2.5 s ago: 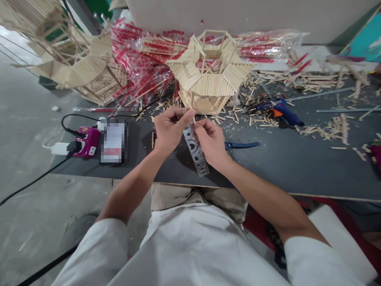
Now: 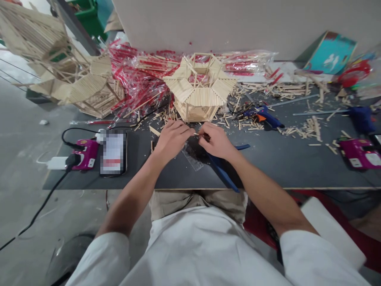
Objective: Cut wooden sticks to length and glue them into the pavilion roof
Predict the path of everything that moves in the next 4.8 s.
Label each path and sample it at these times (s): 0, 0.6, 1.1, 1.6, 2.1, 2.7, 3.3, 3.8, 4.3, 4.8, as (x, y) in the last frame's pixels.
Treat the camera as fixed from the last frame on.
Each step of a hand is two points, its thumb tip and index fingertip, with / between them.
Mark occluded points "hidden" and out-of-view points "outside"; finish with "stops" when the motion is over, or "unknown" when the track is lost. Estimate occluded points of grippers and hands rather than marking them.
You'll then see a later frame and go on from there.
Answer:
long wooden stick: (198, 134) (198, 135) (209, 131) (213, 130) (218, 130) (205, 131) (203, 133) (202, 132) (203, 131) (205, 133)
blue-handled cutter: (219, 164) (219, 164) (219, 164) (219, 159) (217, 155) (226, 166) stops
left hand: (191, 133)/(194, 133) (188, 133)/(193, 134) (193, 131)/(194, 133) (192, 131)/(195, 133) (194, 132)/(198, 133) (196, 134)/(200, 134) (197, 134)/(198, 134) (183, 142)/(174, 126) (186, 140)/(178, 120) (186, 135)/(183, 119)
right hand: (201, 138)/(204, 139) (200, 137)/(203, 140) (229, 134)/(227, 125) (218, 180)/(229, 143) (221, 167)/(222, 147) (208, 133)/(206, 132) (207, 134)/(202, 136) (206, 134)/(203, 136) (206, 133)/(203, 134) (203, 134)/(205, 138)

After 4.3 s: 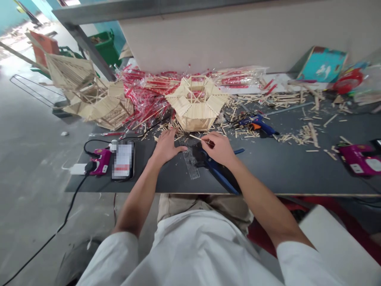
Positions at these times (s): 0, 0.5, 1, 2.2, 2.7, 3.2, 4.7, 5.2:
long wooden stick: (201, 140) (203, 141) (201, 150) (199, 154) (198, 154) (197, 154) (196, 153) (197, 151)
left hand: (187, 147)/(180, 130) (186, 143)/(183, 130) (196, 139)/(195, 134) (199, 140)/(194, 138) (200, 140)/(193, 139) (199, 140)/(194, 139) (198, 139)/(193, 138) (194, 135)/(190, 134)
right hand: (204, 141)/(202, 142) (201, 142)/(203, 146) (197, 147)/(204, 153) (195, 150)/(202, 158) (194, 151)/(202, 159) (194, 152)/(201, 159) (193, 150)/(198, 155) (194, 147)/(197, 150)

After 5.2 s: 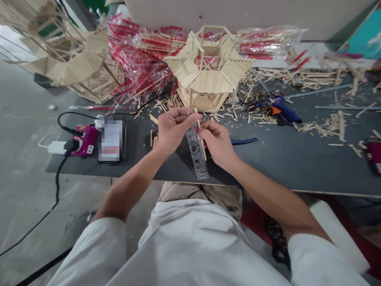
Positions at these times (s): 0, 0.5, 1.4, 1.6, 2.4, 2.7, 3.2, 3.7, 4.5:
long wooden stick: (201, 136) (200, 135) (200, 135) (200, 135) (200, 134) (199, 134) (199, 133) (200, 132) (215, 130)
left hand: (201, 114)/(194, 113) (199, 113)/(191, 112) (198, 114)/(191, 112) (198, 114)/(191, 111) (199, 114)/(192, 111) (200, 114)/(192, 113) (201, 113)/(192, 113) (202, 114)/(193, 112) (195, 114)/(190, 100)
right hand: (198, 130)/(201, 135) (195, 127)/(200, 135) (195, 126)/(200, 135) (194, 126)/(200, 134) (196, 125)/(200, 134) (196, 126)/(200, 134) (196, 125)/(200, 134) (197, 126)/(202, 135) (211, 124)/(214, 126)

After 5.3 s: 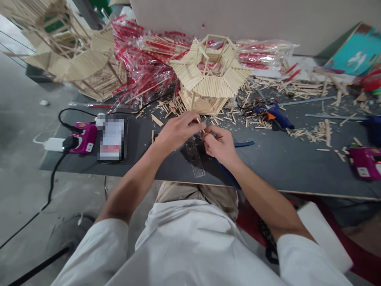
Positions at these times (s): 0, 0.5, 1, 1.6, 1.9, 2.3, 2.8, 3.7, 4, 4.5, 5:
long wooden stick: (204, 133) (205, 134) (205, 135) (207, 139) (216, 135) (221, 128) (221, 113) (225, 117) stops
blue-handled cutter: (225, 169) (225, 169) (225, 169) (225, 169) (225, 169) (221, 157) (224, 155) (218, 137) stops
left hand: (196, 126)/(203, 128) (195, 125)/(204, 128) (195, 126)/(204, 128) (193, 123)/(203, 128) (192, 122)/(204, 126) (196, 123)/(205, 123) (197, 123)/(201, 119) (201, 128)/(204, 123) (201, 128)/(205, 124) stops
right hand: (204, 136)/(204, 140) (205, 137)/(204, 140) (204, 138)/(205, 140) (204, 133)/(203, 138) (228, 124)/(221, 129) (225, 171)/(232, 141) (235, 167)/(233, 156) (215, 149)/(213, 148) (214, 152)/(213, 148) (214, 156)/(212, 149) (215, 160)/(213, 147)

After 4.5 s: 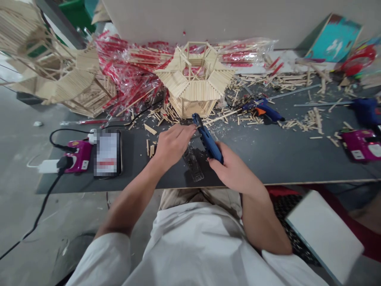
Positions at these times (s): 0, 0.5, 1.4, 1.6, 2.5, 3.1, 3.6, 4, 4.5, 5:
blue-handled cutter: (208, 141) (209, 141) (211, 141) (211, 141) (207, 140) (205, 139) (213, 150) (216, 150) (217, 153) (217, 153)
short cut wooden stick piece: hidden hidden hidden hidden (195, 128) (195, 129) (175, 152) (177, 144) (179, 69) (203, 60)
left hand: (193, 133)/(196, 129) (191, 133)/(198, 129) (194, 134)/(200, 129) (195, 135)/(201, 129) (191, 131)/(196, 127) (189, 133)/(195, 129) (171, 156)/(174, 152) (173, 148)/(176, 147) (178, 69)/(178, 70) (200, 62)/(197, 65)
right hand: (209, 158)/(207, 151) (210, 162)/(208, 149) (214, 163)/(207, 149) (212, 161)/(207, 147) (205, 149)/(210, 158) (206, 149)/(209, 158) (216, 158)/(226, 161) (215, 158)/(225, 137) (250, 112)/(268, 108) (238, 54)/(237, 49)

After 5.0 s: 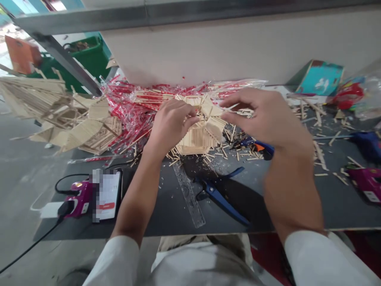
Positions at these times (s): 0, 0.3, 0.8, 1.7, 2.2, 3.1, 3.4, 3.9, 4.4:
left hand: (196, 118)/(193, 119) (197, 117)/(195, 120) (196, 121)/(193, 116) (193, 120)/(192, 118) (196, 119)/(201, 117) (196, 119)/(202, 119) (193, 121)/(198, 120) stops
right hand: (229, 116)/(228, 109) (201, 119)/(197, 116) (202, 118)/(198, 121) (201, 118)/(198, 122) (204, 120)/(198, 121) (200, 120)/(201, 121) (197, 120)/(201, 121) stops

